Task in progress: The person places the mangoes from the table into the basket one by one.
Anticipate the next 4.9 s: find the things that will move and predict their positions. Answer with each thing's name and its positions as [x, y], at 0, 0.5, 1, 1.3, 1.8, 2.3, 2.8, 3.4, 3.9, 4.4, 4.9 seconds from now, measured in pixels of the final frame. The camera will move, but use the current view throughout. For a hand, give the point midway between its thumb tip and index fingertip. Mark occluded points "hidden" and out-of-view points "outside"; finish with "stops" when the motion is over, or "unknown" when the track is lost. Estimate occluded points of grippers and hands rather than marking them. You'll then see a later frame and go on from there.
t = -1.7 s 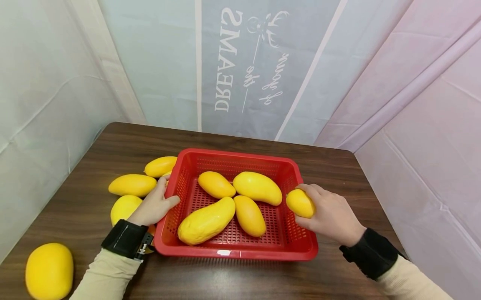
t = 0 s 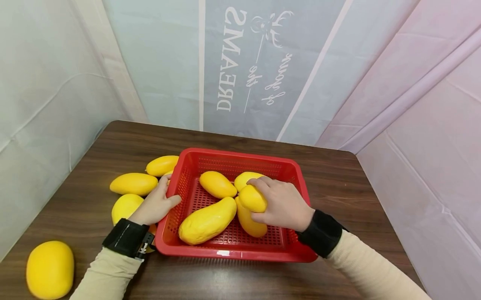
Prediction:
small oval yellow mango: [254, 199] [243, 198] [237, 195] [232, 194] [218, 193] [201, 197] [197, 202] [197, 201] [199, 199] stops
right hand: [254, 201] [242, 200] [235, 196] [230, 195] [216, 194] [198, 200] [193, 205] [194, 203] [196, 201] [196, 202] [200, 203]

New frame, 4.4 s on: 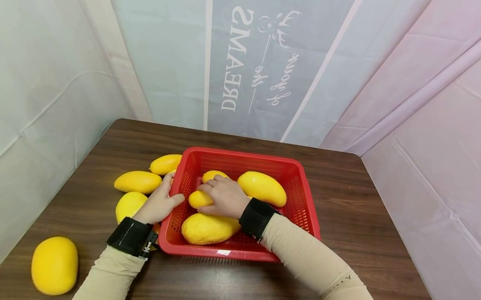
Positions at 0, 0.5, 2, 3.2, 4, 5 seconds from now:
small oval yellow mango: [204, 199] [206, 200] [211, 201] stops
right hand: [200, 201] [204, 203] [210, 195] [253, 184] [290, 182] [320, 195]

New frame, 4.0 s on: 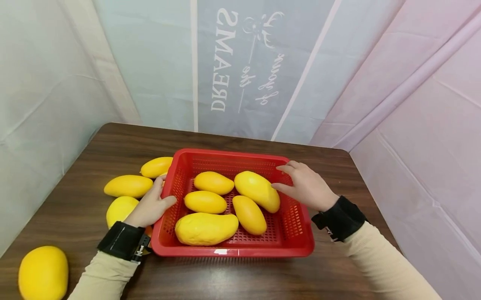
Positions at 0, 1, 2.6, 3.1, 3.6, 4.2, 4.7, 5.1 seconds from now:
long golden-yellow mango: hidden hidden hidden hidden hidden [317, 208] [322, 198] [318, 189]
right hand: [280, 179] [310, 191] unknown

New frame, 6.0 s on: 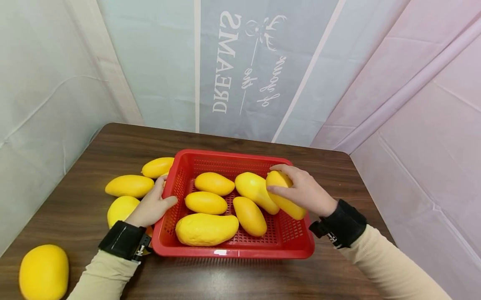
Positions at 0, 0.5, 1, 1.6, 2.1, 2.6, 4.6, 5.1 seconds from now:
long golden-yellow mango: [286, 195] [278, 205] [276, 214] [277, 217] [277, 217] [278, 217] [278, 223] [278, 223]
right hand: [273, 180] [266, 192] [264, 204] [264, 211] [264, 209] [265, 209] [297, 184] [298, 185]

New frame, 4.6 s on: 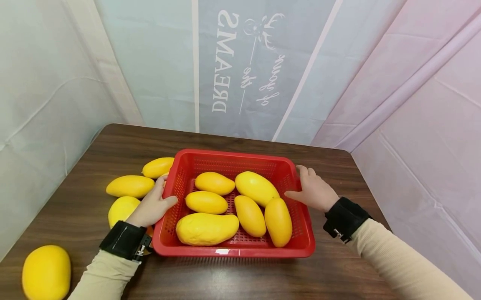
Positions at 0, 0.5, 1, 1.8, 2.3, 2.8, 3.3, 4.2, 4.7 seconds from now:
plump yellow mango: [47, 273] [47, 273] [47, 273] [47, 273] [47, 273] [47, 273] [47, 273] [68, 262] [73, 256]
left hand: [178, 187] [178, 187] [177, 186] [177, 187] [171, 187] [131, 196] [90, 220] [87, 247] [82, 253]

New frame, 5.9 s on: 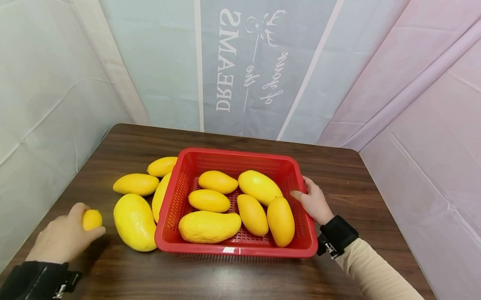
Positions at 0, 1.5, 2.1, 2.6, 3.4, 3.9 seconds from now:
plump yellow mango: [81, 229] [134, 188] [167, 191] [190, 199] [202, 202] [203, 203]
left hand: [92, 221] [148, 184] [181, 194] [204, 206] [216, 211] [215, 212]

